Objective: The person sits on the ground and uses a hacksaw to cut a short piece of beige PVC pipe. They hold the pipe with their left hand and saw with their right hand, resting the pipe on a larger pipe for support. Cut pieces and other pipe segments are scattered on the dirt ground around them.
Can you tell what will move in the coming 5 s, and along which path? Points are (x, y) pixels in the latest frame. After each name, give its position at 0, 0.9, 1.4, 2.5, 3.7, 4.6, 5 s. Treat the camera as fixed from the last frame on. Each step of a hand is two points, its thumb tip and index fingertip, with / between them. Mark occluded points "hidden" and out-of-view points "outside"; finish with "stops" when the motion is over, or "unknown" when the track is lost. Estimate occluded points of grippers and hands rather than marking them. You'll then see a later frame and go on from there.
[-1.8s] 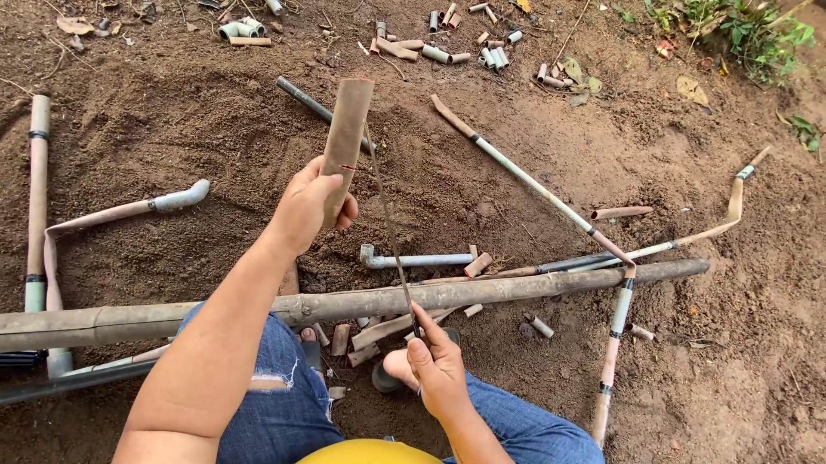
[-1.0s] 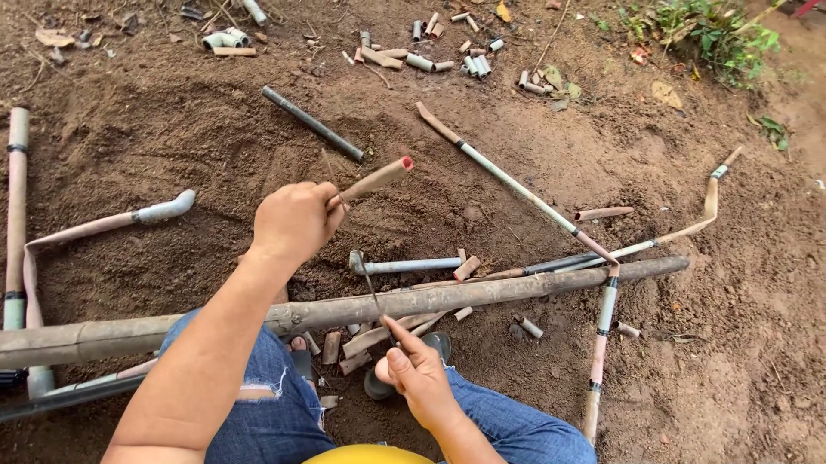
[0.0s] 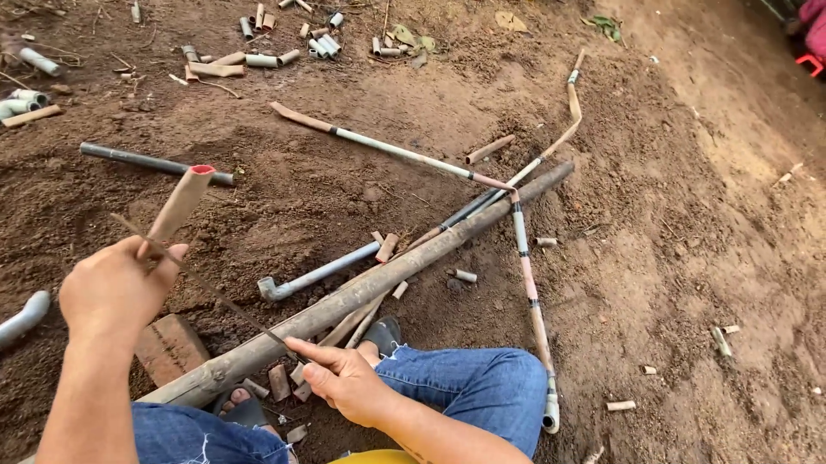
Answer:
short beige pipe with red interior: (170, 217) (153, 213) (232, 239) (209, 229) stops
hacksaw blade: (213, 293) (246, 266) (229, 253) (230, 260) (237, 266) stops
left hand: (186, 241)/(155, 280) (121, 219)/(159, 250) (194, 237)/(196, 265) (161, 226)/(167, 258) (165, 230)/(169, 261) (181, 230)/(184, 271) (166, 231)/(167, 263)
right hand: (305, 367)/(289, 339) (319, 365)/(306, 344) (309, 334)/(296, 307) (314, 347)/(306, 318) (322, 355)/(313, 326) stops

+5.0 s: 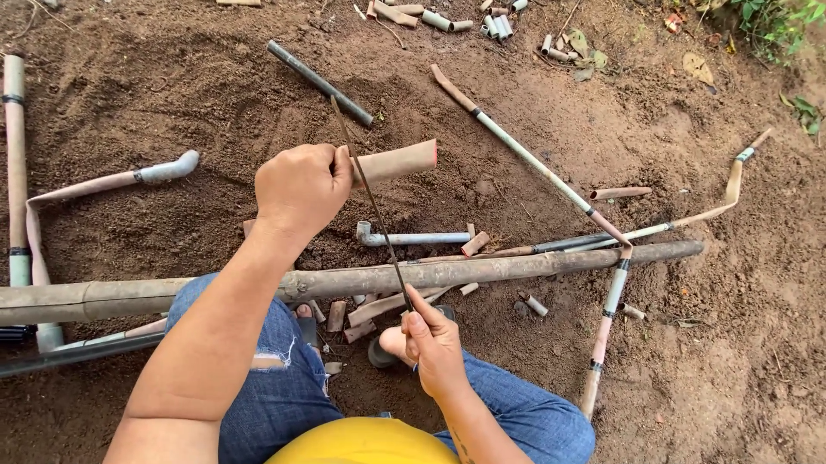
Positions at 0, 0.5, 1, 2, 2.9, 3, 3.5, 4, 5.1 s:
short beige pipe with red interior: (376, 166) (381, 174) (380, 166) (388, 177) (384, 170) (377, 161) (379, 162) (367, 150) (371, 159)
left hand: (343, 149)/(327, 176) (356, 154)/(338, 186) (349, 148)/(335, 182) (359, 159)/(343, 186) (349, 156)/(334, 177) (341, 145)/(332, 174) (348, 154)/(335, 170) (328, 136)/(317, 161) (337, 142)/(326, 168)

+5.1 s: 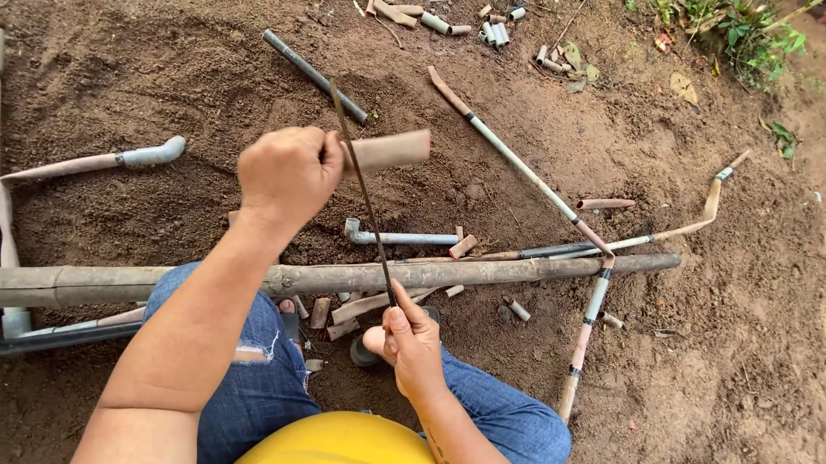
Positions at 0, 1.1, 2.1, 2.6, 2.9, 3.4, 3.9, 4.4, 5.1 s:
short beige pipe with red interior: (366, 155) (362, 147) (346, 132) (374, 162) (348, 133) (350, 133) (371, 155) (362, 153) (374, 159)
left hand: (333, 135)/(321, 161) (341, 168)/(336, 168) (314, 146)/(309, 145) (347, 142)/(333, 151) (303, 141)/(301, 135) (310, 143)/(308, 135) (330, 153)/(329, 150) (320, 167)/(324, 148) (345, 164)/(333, 158)

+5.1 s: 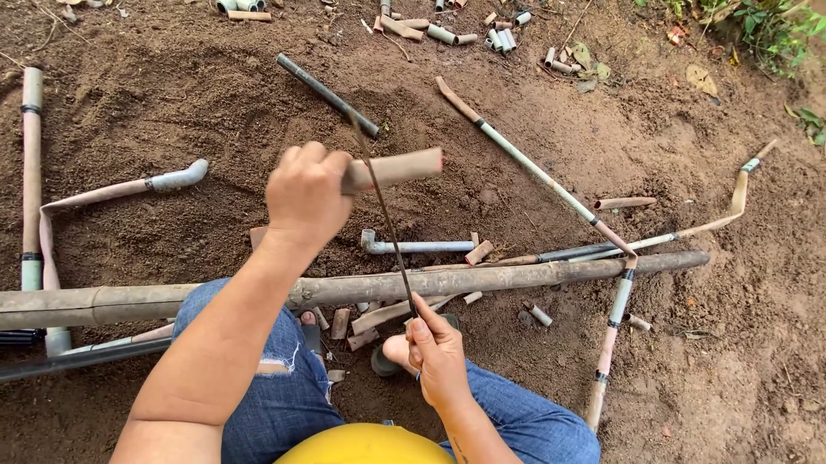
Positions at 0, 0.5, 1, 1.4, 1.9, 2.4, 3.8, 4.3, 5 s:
short beige pipe with red interior: (379, 171) (383, 174) (385, 170) (384, 171) (393, 183) (388, 179) (395, 181) (394, 180) (382, 174)
left hand: (352, 178)/(340, 173) (346, 182)/(343, 174) (348, 179)/(346, 170) (343, 170)/(341, 174) (359, 186)/(354, 179) (350, 189)/(352, 178) (359, 186)/(358, 178) (359, 182)/(356, 180) (352, 182)/(348, 178)

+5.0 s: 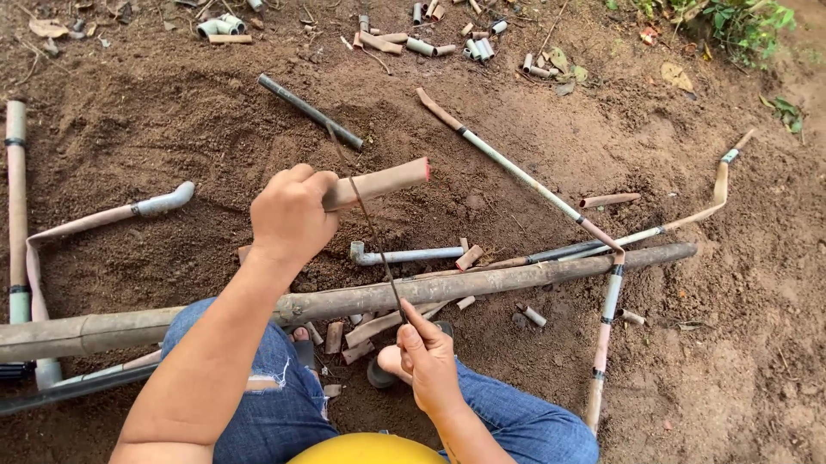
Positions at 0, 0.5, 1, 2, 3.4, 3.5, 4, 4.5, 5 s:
short beige pipe with red interior: (364, 187) (353, 180) (354, 177) (342, 161) (374, 192) (393, 212) (413, 238) (413, 232) (410, 239)
hacksaw blade: (369, 224) (365, 238) (361, 227) (388, 226) (371, 218) (382, 215) (392, 201) (399, 182) (389, 191)
left hand: (335, 196)/(331, 193) (332, 193)/(322, 187) (326, 194)/(323, 190) (321, 161)/(317, 174) (343, 180)/(331, 198) (366, 196)/(353, 213) (387, 228)/(373, 228) (389, 251)/(379, 228) (389, 247)/(372, 250)
right hand: (405, 328)/(406, 300) (396, 330)/(395, 300) (392, 332)/(391, 304) (417, 330)/(412, 303) (400, 327)/(402, 298) (404, 324)/(407, 295) (416, 312)/(416, 288) (420, 301)/(423, 270) (414, 304)/(412, 276)

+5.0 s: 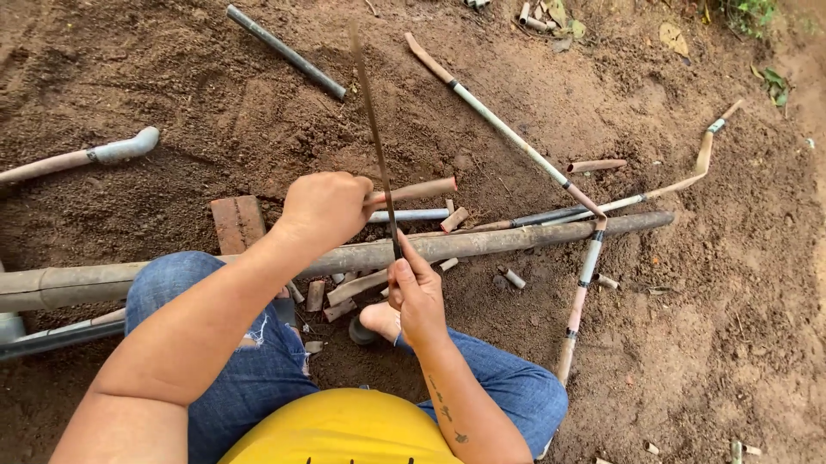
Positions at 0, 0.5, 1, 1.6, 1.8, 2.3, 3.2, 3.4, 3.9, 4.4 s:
short beige pipe with red interior: (398, 195) (358, 137) (330, 117) (322, 107) (327, 112) (324, 113) (350, 131) (353, 130) (369, 165) (370, 166)
hacksaw blade: (377, 142) (353, 170) (346, 197) (345, 194) (342, 184) (344, 186) (384, 170) (369, 175) (358, 171) (364, 189)
left hand: (375, 202)/(358, 205) (338, 156)/(324, 166) (318, 142)/(296, 152) (319, 138)/(293, 153) (314, 140)/(293, 153) (312, 132)/(299, 149) (342, 150)/(318, 160) (320, 145)/(313, 141) (356, 171)/(332, 186) (349, 181)/(336, 203)
right hand: (400, 262)/(398, 233) (394, 280)/(393, 254) (380, 279)/(374, 252) (380, 279)/(374, 252) (384, 281)/(376, 254) (385, 286)/(381, 260) (406, 277)/(405, 248) (395, 281)/(395, 252) stops

